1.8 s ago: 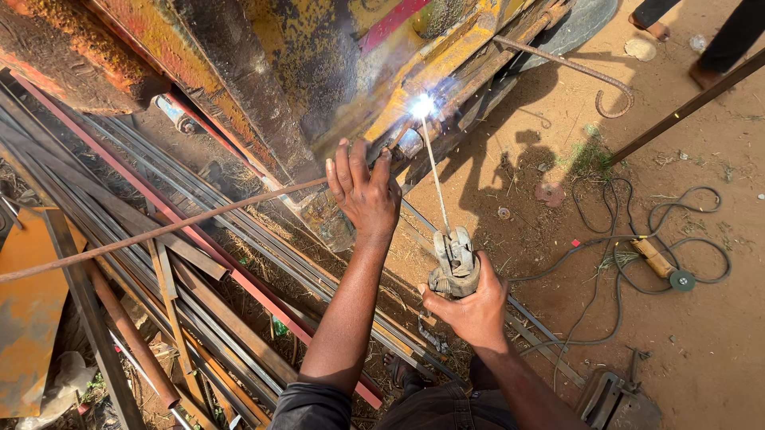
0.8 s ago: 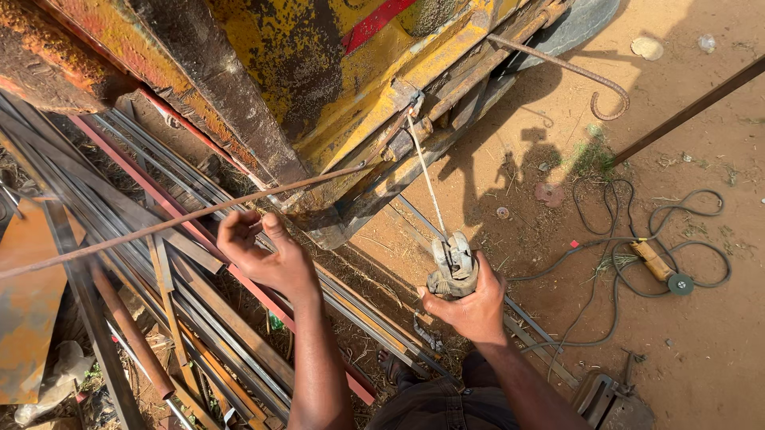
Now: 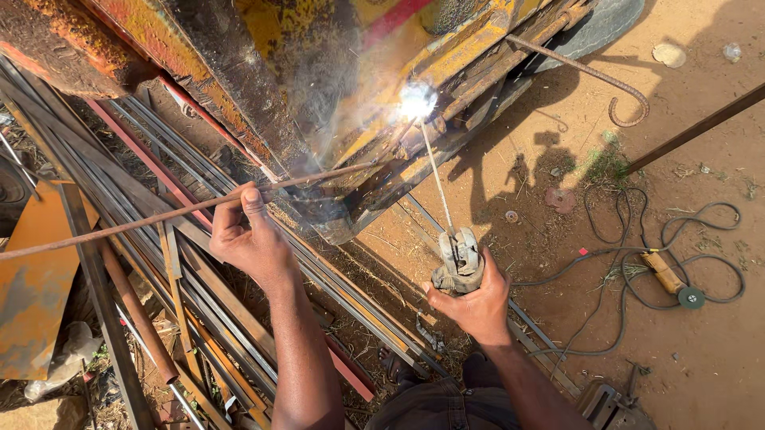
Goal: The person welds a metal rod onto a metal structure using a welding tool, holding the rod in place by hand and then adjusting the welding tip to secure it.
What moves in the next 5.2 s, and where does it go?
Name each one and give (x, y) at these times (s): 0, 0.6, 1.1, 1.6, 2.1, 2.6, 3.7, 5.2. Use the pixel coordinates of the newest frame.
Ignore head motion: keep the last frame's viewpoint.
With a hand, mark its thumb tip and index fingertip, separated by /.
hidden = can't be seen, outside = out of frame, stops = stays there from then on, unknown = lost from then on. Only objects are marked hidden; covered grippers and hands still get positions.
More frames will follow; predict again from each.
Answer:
long bent rusty metal rod: (209, 203) (205, 199) (200, 200) (197, 201) stops
welding electrode holder with electrode: (460, 262) (460, 256) (463, 253) (467, 251) (474, 256) (468, 251) (481, 262) (446, 260)
right hand: (429, 283)/(453, 251) (427, 281)/(450, 248) (430, 279)/(455, 248) (432, 278)/(454, 244) (437, 280)/(463, 242) (435, 279)/(457, 245) (456, 272)/(472, 252) (420, 281)/(443, 256)

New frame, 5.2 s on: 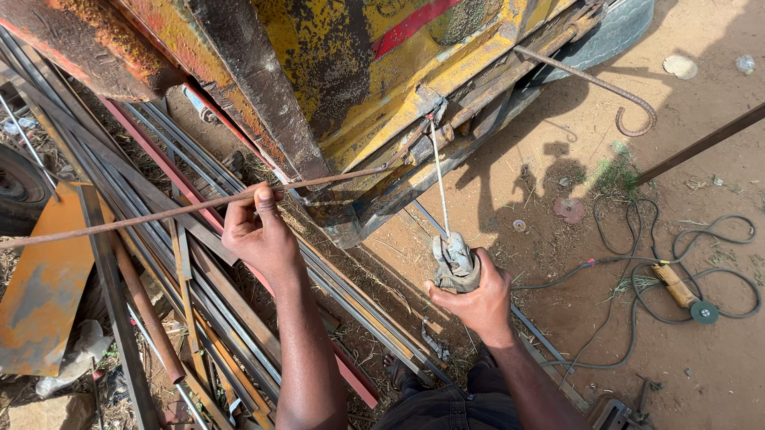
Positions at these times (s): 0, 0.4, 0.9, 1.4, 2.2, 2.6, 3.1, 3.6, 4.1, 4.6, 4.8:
welding electrode holder with electrode: (455, 263) (481, 261) (462, 257) (463, 259) (468, 262) (463, 259) (468, 263) (461, 257) stops

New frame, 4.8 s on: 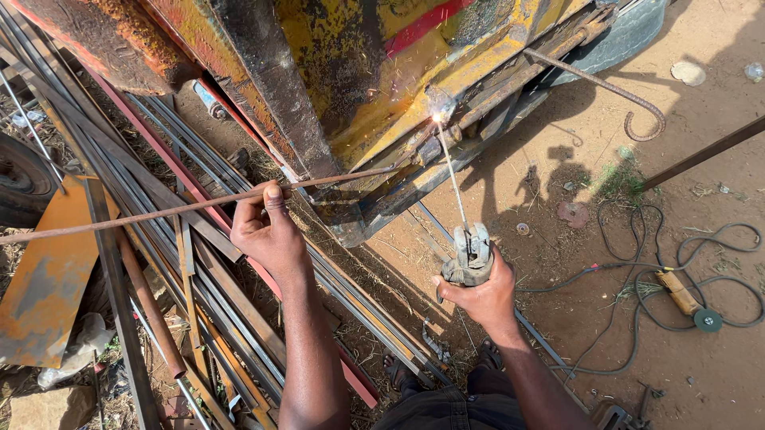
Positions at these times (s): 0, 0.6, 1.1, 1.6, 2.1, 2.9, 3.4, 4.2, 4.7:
long bent rusty metal rod: (218, 201) (218, 200) (218, 201) (217, 200) (217, 200) (217, 201) (218, 202) (215, 208) (225, 235)
welding electrode holder with electrode: (470, 256) (468, 250) (469, 250) (468, 250) (470, 254) (469, 253) (468, 254) (475, 248) (488, 253)
left hand: (273, 185)/(277, 187) (272, 184)/(276, 187) (273, 185)/(277, 188) (273, 184)/(276, 186) (272, 184)/(276, 186) (272, 184)/(276, 186) (273, 186)/(277, 188) (233, 190)/(222, 182) (157, 257)/(184, 235)

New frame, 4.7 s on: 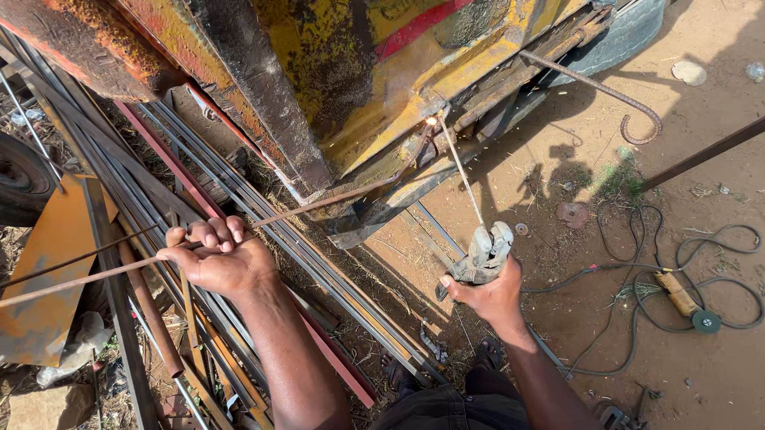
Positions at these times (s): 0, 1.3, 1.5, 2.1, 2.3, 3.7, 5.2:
long bent rusty metal rod: (221, 236) (379, 333) (422, 334) (381, 260) (321, 267) (371, 326) (471, 199)
welding electrode holder with electrode: (484, 256) (612, 296) (600, 302) (544, 315) (537, 317) (578, 334) (618, 349)
left hand: (153, 258)/(180, 236) (337, 388)/(348, 361) (406, 400)/(399, 368) (360, 303)/(379, 295) (292, 282)/(303, 275) (358, 326)/(362, 326) (463, 201)/(442, 195)
right hand: (446, 278)/(468, 255) (591, 324)/(600, 302) (584, 331)/(590, 306) (529, 343)/(530, 305) (519, 344)/(525, 305) (554, 357)/(565, 329) (594, 365)/(607, 344)

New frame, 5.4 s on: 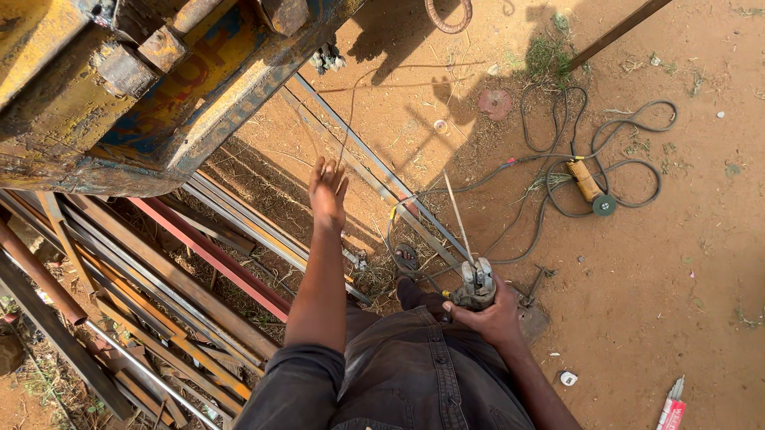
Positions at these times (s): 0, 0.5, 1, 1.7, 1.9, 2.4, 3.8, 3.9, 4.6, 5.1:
welding electrode holder with electrode: (476, 287) (397, 253) (266, 253) (239, 235) (251, 231) (255, 223) (232, 192) (232, 191) (233, 191) (242, 190)
left hand: (321, 170)/(321, 156) (332, 281)/(328, 264) (240, 299)/(254, 281) (213, 284)/(224, 260) (231, 278)/(240, 254) (238, 274)/(235, 237) (218, 250)/(223, 218) (217, 251)/(220, 217) (224, 251)/(238, 233) (200, 247)/(198, 213)
right hand: (448, 306)/(472, 271) (388, 286)/(404, 246) (263, 292)/(271, 247) (194, 288)/(231, 229) (198, 286)/(239, 222) (211, 272)/(237, 215) (191, 239)/(216, 198) (190, 238)/(218, 198) (188, 237)/(213, 198) (230, 235)/(249, 179)

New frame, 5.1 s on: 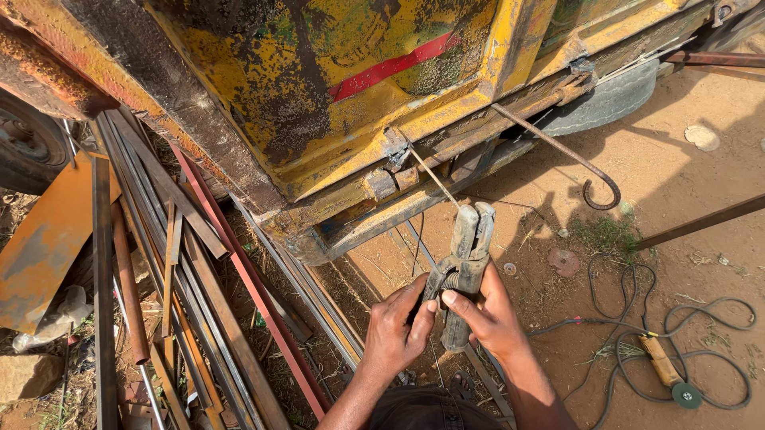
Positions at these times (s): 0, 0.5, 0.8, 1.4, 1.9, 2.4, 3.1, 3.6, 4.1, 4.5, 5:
welding electrode holder with electrode: (466, 265) (405, 259) (433, 258) (444, 259) (446, 258) (462, 263) (411, 267) (480, 277) (444, 269) (449, 263) (451, 261)
left hand: (433, 299)/(427, 274) (394, 295)/(404, 279) (409, 299)/(407, 271) (417, 302)/(415, 275) (419, 301)/(415, 273) (432, 308)/(432, 281) (422, 313)/(424, 299) (437, 333)/(431, 300) (412, 311)/(413, 301) (415, 305)/(415, 294) (418, 305)/(417, 294)
right hand: (449, 295)/(458, 258) (407, 295)/(422, 250) (427, 291)/(433, 269) (441, 287)/(442, 272) (442, 287)/(443, 269) (451, 288)/(452, 266) (420, 302)/(436, 266) (476, 299)/(464, 279) (437, 296)/(437, 276) (440, 287)/(441, 273) (443, 290)/(442, 267)

